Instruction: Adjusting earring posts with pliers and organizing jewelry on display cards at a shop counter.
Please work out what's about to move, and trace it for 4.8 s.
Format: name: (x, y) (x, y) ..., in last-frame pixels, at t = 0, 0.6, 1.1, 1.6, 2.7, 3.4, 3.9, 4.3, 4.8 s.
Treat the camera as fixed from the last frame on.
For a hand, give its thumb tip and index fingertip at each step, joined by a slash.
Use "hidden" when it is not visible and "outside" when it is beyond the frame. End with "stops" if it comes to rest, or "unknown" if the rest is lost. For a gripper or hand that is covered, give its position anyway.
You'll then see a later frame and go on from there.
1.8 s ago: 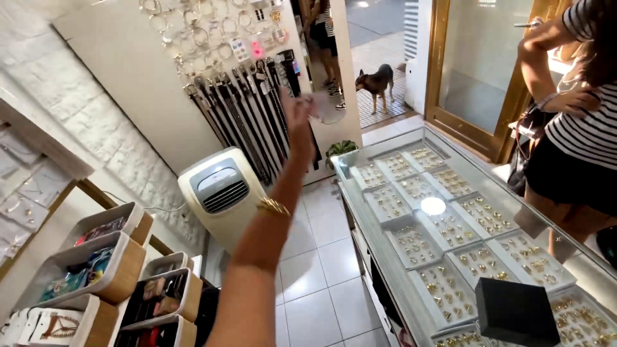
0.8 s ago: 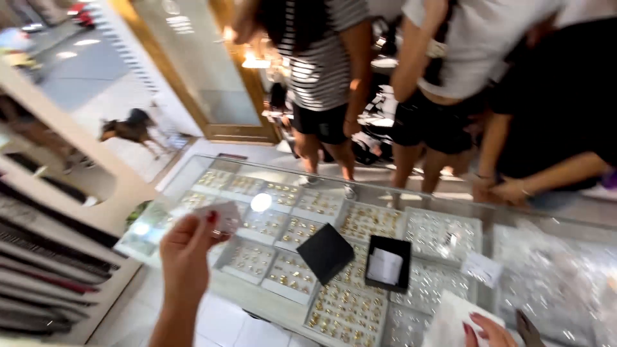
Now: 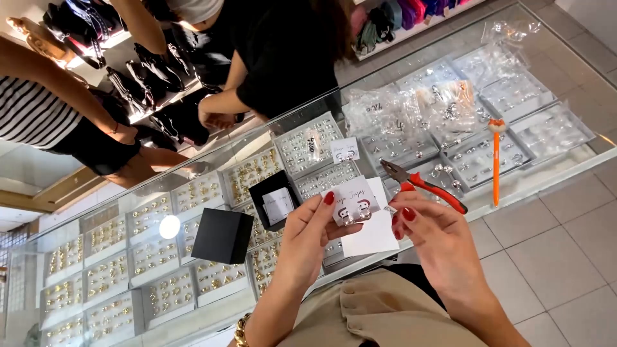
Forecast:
white earring display card: (354, 200) (364, 201) (374, 209) (377, 221) (348, 217) (364, 261) (364, 268) (364, 274) (364, 280)
silver ball earring: (389, 209) (383, 210) (391, 218) (398, 227) (368, 226) (374, 247) hidden hidden hidden
left hand: (331, 198)/(352, 200) (353, 211)/(362, 200) (362, 223)/(374, 209) (372, 236)/(382, 216) (338, 230)/(350, 216) (352, 241)/(350, 237) (452, 302)/(463, 280) (454, 324)/(478, 299) (336, 272)/(338, 264)
right hand: (404, 215)/(394, 205) (402, 207)/(389, 200) (402, 209)/(400, 219) (406, 212)/(408, 220) (364, 233)/(388, 219) (372, 250)/(382, 248) unknown

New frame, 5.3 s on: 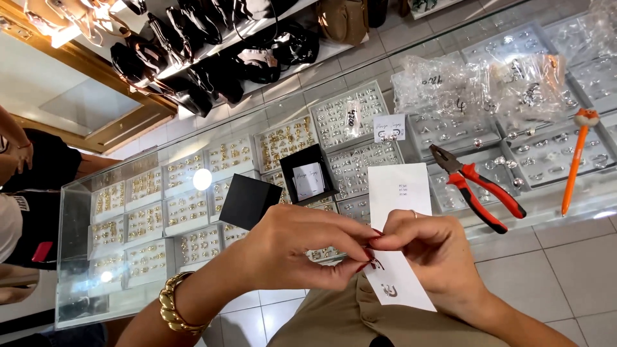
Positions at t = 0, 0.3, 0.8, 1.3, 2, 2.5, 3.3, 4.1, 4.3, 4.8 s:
white earring display card: (395, 280) (393, 288) (390, 294) (389, 298) (388, 306) (395, 305) (392, 310) (389, 307) (394, 294) (402, 178)
left hand: (366, 265)/(364, 260) (367, 269)/(362, 265) (367, 277)/(360, 271) (368, 286)/(360, 276) (366, 288)/(357, 280) (365, 293)/(360, 287) (363, 298)/(358, 294) (371, 294)/(357, 292) (371, 277)/(366, 273) (386, 196)/(392, 185)
right hand: (380, 262)/(378, 246) (378, 267)/(378, 253) (376, 267)/(379, 259) (377, 269)/(378, 262) (374, 284)/(378, 273) (382, 278)/(385, 272) (380, 283)/(385, 275) (377, 281)/(383, 277) (385, 265)/(387, 257) (416, 187)/(417, 177)

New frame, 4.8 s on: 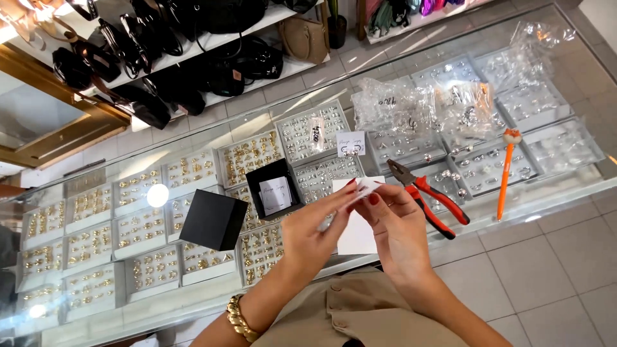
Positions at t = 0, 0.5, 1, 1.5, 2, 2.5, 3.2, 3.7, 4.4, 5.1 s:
white earring display card: (361, 190) (341, 162) (350, 155) stops
white earring display card: hidden hidden hidden (273, 190) (274, 193) (325, 209) (361, 183) (356, 193) (352, 202) (353, 198)
silver ball earring: hidden hidden hidden hidden (453, 161) (421, 158) (367, 208) (356, 221) (402, 180) (343, 197)
left hand: (347, 207)/(352, 197) (329, 161)/(334, 162) (220, 176)/(219, 161) (272, 201)/(267, 181) (260, 192)/(261, 189) (322, 213)/(323, 198) (359, 204)/(357, 186) (356, 225)/(347, 203) (346, 201)/(352, 192) (355, 208)/(345, 195)
right hand: (374, 198)/(375, 189) (345, 157)/(344, 143) (349, 150)/(347, 144) (423, 117)/(419, 112) (454, 169)/(448, 161) (419, 160)/(418, 152) (365, 219)/(370, 201) (364, 221)/(359, 213) (410, 182)/(409, 166) (412, 197)/(430, 175)

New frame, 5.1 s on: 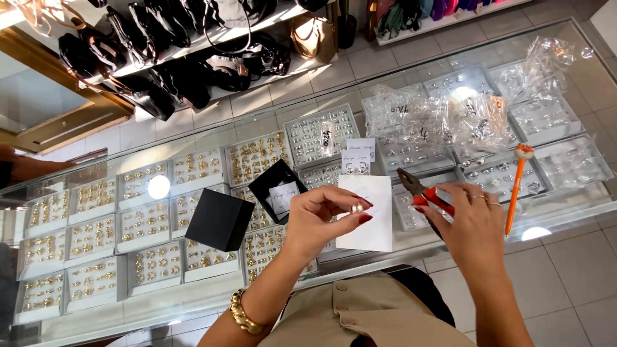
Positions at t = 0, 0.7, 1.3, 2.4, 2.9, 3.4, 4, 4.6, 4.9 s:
red-handled pliers: (427, 198) (428, 203) (370, 252) (410, 271) outside outside (479, 229) (387, 266) (404, 271)
silver ball earring: (357, 207) (318, 199) (307, 235) hidden hidden hidden (366, 210) stops
silver ball earring: hidden hidden hidden hidden hidden (460, 183) (348, 199) (319, 243) (328, 245)
left hand: (368, 220)/(359, 205) (326, 203)/(327, 189) (328, 242)/(322, 226) (333, 279)/(334, 278) (372, 211)/(363, 204) (462, 190)/(460, 179) (350, 210)/(351, 191) (327, 254)/(323, 238) (331, 252)/(328, 241)
right hand: (421, 207)/(441, 187) (426, 226)/(440, 182) (404, 247)/(427, 251) (429, 296)/(446, 287) (577, 248)/(561, 269) (563, 262)/(547, 283) (447, 252)/(456, 254) (409, 255)/(430, 255) (409, 266)/(434, 263)

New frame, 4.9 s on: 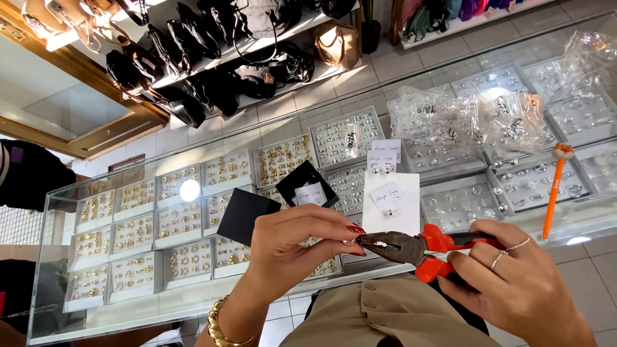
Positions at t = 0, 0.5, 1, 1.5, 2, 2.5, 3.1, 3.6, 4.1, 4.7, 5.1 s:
red-handled pliers: (429, 252) (453, 224) (462, 212) (461, 209) (465, 206) stops
white earring display card: (386, 197) (386, 197) (386, 197) (386, 197) (386, 197) (387, 199) (381, 186) (387, 189) (402, 204) (426, 256) (417, 272)
silver ball earring: (355, 240) (330, 214) (362, 206) (386, 209) (410, 212) (411, 199) (382, 198) (386, 206) hidden hidden hidden
left hand: (358, 248)/(354, 236) (346, 224)/(329, 209) (365, 203)/(362, 193) (377, 200)/(374, 200) (405, 203)/(404, 205) (383, 206)/(374, 189) (372, 195)/(372, 190) (376, 203)/(386, 205) (393, 225)/(401, 210) (404, 243)/(402, 213) (404, 245)/(406, 239)
right hand: (436, 267)/(462, 265) (453, 251)/(458, 248) (455, 227)/(467, 226) (449, 227)/(467, 224) (409, 211)/(411, 204) (414, 196)/(416, 190) (395, 198)/(392, 198) (390, 205)/(401, 197) (410, 209)/(416, 212) (424, 249)/(428, 248) (419, 252)/(425, 252)

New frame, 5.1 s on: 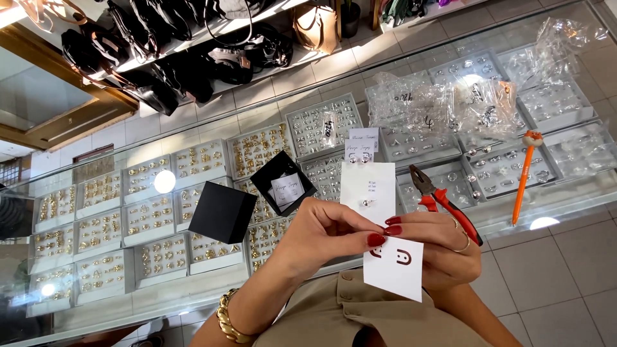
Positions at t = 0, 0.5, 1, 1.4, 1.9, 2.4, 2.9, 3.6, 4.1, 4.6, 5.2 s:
white earring display card: (393, 266) (392, 261) (346, 180) (338, 178) (348, 188) (351, 189) (363, 192) (387, 215) (389, 253) (389, 268) (406, 281)
silver ball earring: hidden hidden (344, 197) (335, 195) (347, 208) (351, 208) (360, 208) hidden hidden hidden hidden
left hand: (380, 240)/(382, 233) (373, 241)/(381, 221) (348, 187)/(346, 177) (330, 178)/(333, 174) (345, 187)/(351, 185) (349, 193)/(356, 185) (354, 194)/(362, 185) (395, 252)/(395, 224) (388, 237)/(367, 176) (386, 245)/(389, 195) (390, 254)/(390, 249)
right hand: (395, 246)/(400, 245) (388, 239)/(399, 241) (375, 203)/(377, 182) (371, 205)/(368, 195) (366, 209)/(367, 196) (371, 209)/(369, 199) (377, 199)/(374, 196) (403, 206)/(407, 204) (406, 234)/(404, 235) (409, 259)/(403, 254) (408, 268)/(413, 261)

